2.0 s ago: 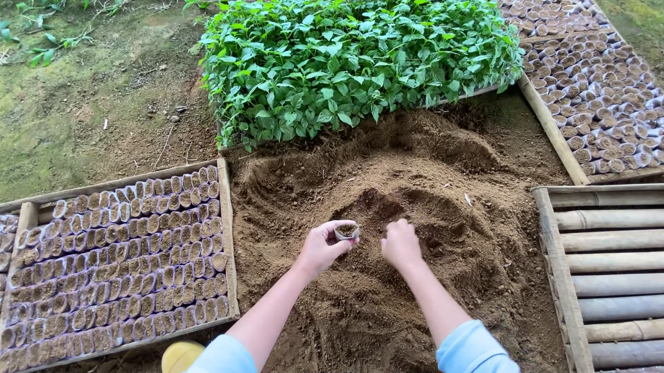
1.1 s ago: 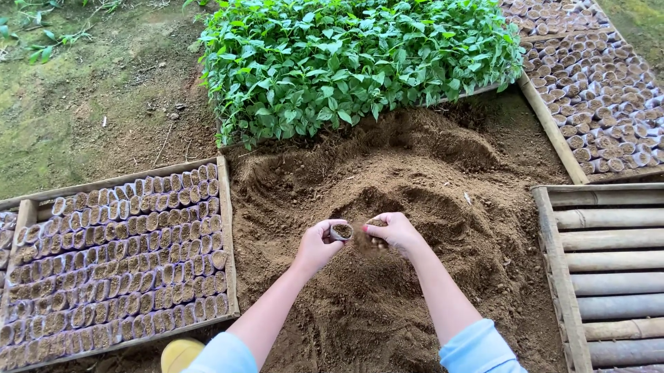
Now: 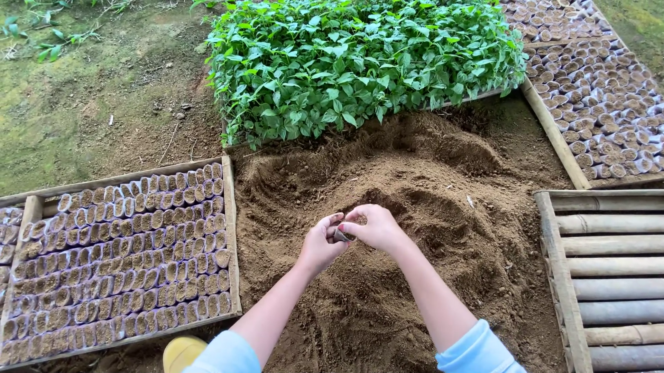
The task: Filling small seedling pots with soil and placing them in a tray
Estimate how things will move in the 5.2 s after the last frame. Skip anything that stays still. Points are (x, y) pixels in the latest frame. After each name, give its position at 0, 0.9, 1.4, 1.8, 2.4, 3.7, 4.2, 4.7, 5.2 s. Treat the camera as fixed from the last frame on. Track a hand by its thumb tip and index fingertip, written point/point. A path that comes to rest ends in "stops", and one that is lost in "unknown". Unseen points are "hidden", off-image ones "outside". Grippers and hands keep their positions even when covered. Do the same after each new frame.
right hand: (344, 227)/(343, 222) (343, 233)/(349, 225) (347, 236)/(349, 228) (357, 231)/(352, 229) (375, 255)/(372, 246) (359, 228)/(347, 226) (381, 259)/(381, 258) (367, 231)/(364, 222) (354, 221)/(347, 207)

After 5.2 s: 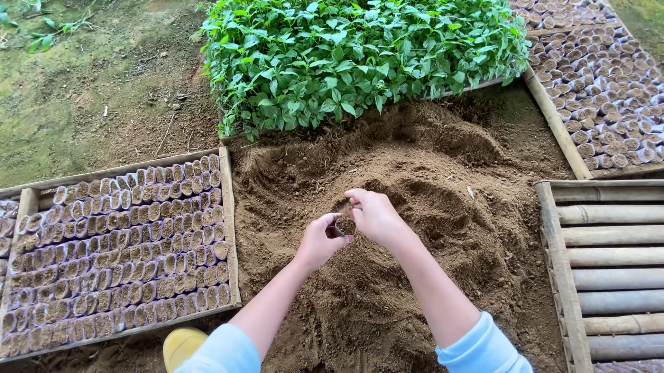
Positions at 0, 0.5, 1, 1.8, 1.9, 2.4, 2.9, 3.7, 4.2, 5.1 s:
small seedling pot: (343, 226) (346, 229) (346, 227) (345, 226) (345, 225) (344, 224) (344, 224) (341, 222) (340, 211) (337, 221)
left hand: (348, 241)/(346, 216) (350, 242)/(350, 218) (351, 242)/(350, 218) (350, 238)/(352, 214) (351, 235)/(352, 213) (352, 235)/(352, 211) (353, 234)/(350, 213) (355, 231)/(350, 213) (354, 222)/(345, 202) (348, 234)/(344, 213)
right hand: (353, 212)/(346, 198) (348, 215)/(351, 208) (345, 212)/(348, 210) (343, 213)/(343, 212) (341, 220)/(343, 213) (341, 219)/(342, 210) (340, 216)/(340, 207) (337, 216)/(337, 207) (337, 207)/(340, 194) (332, 213)/(333, 204)

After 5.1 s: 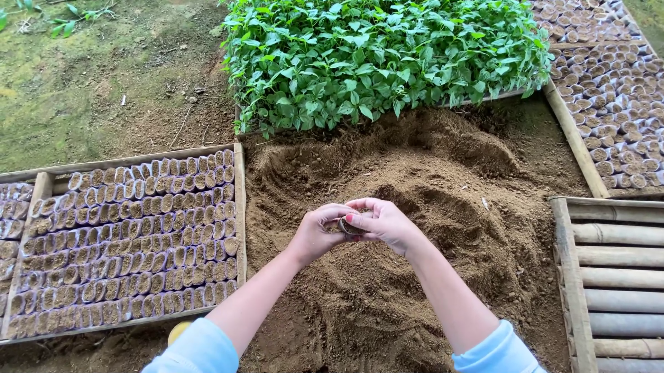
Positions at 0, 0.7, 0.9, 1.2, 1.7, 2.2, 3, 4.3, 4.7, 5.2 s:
small seedling pot: (351, 225) (343, 227) (349, 228) (352, 233) (344, 225) (350, 228) (351, 228) (356, 232) (358, 227) (371, 221)
left hand: (361, 238)/(357, 217) (355, 243)/(352, 219) (358, 243)/(356, 220) (360, 249)/(358, 224) (352, 242)/(349, 220) (361, 246)/(357, 222) (362, 245)/(361, 218) (365, 245)/(367, 220) (364, 238)/(366, 211) (305, 237)/(313, 236)
right hand: (346, 216)/(347, 207) (375, 224)/(377, 226) (365, 253)/(366, 237) (365, 244)/(364, 238) (372, 206)/(367, 194) (362, 203)/(355, 193) (354, 227)/(356, 202) (350, 223)/(350, 216) (351, 220)/(349, 212) (367, 210)/(359, 200)

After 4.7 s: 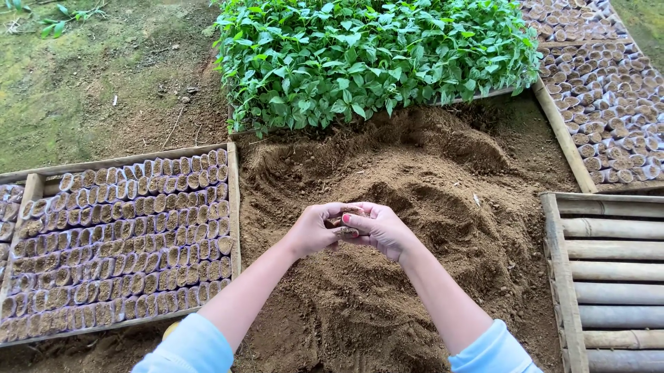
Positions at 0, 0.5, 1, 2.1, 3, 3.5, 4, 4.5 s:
small seedling pot: (350, 224) (362, 217) (333, 218) (311, 220) (313, 228) (316, 232) (327, 232) (328, 234)
left hand: (356, 234)/(358, 208) (297, 234)/(305, 233) (353, 238)/(351, 213) (318, 242)/(322, 218) (319, 256)/(333, 230) (326, 257)/(336, 233) (324, 254)/(339, 227) (324, 255)/(342, 231)
right hand: (343, 217)/(341, 209) (358, 206)/(350, 196) (326, 211)/(328, 208) (305, 219)/(304, 213) (302, 230)/(302, 217) (307, 231)/(306, 213) (323, 216)/(316, 220) (321, 215)/(313, 216)

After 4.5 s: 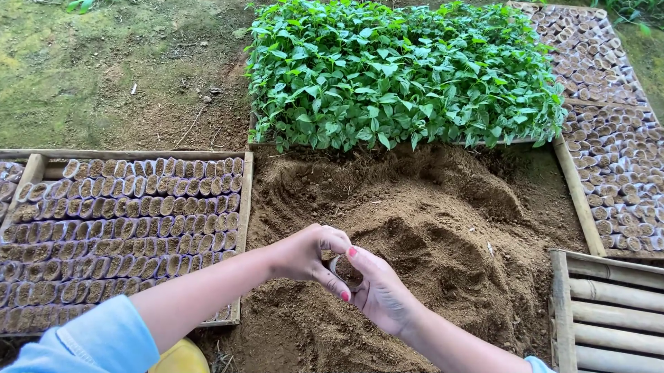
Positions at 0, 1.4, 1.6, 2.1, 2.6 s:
small seedling pot: (348, 271) (342, 262) (341, 258) (323, 247) (257, 221)
left hand: (343, 296)/(363, 271) (352, 285)/(363, 258) (351, 282)/(364, 255) (335, 267)/(343, 246) (254, 244)/(253, 192)
right hand: (344, 252)/(331, 248) (336, 249)/(325, 236) (336, 245)/(324, 233) (314, 240)/(307, 222) (248, 216)/(253, 201)

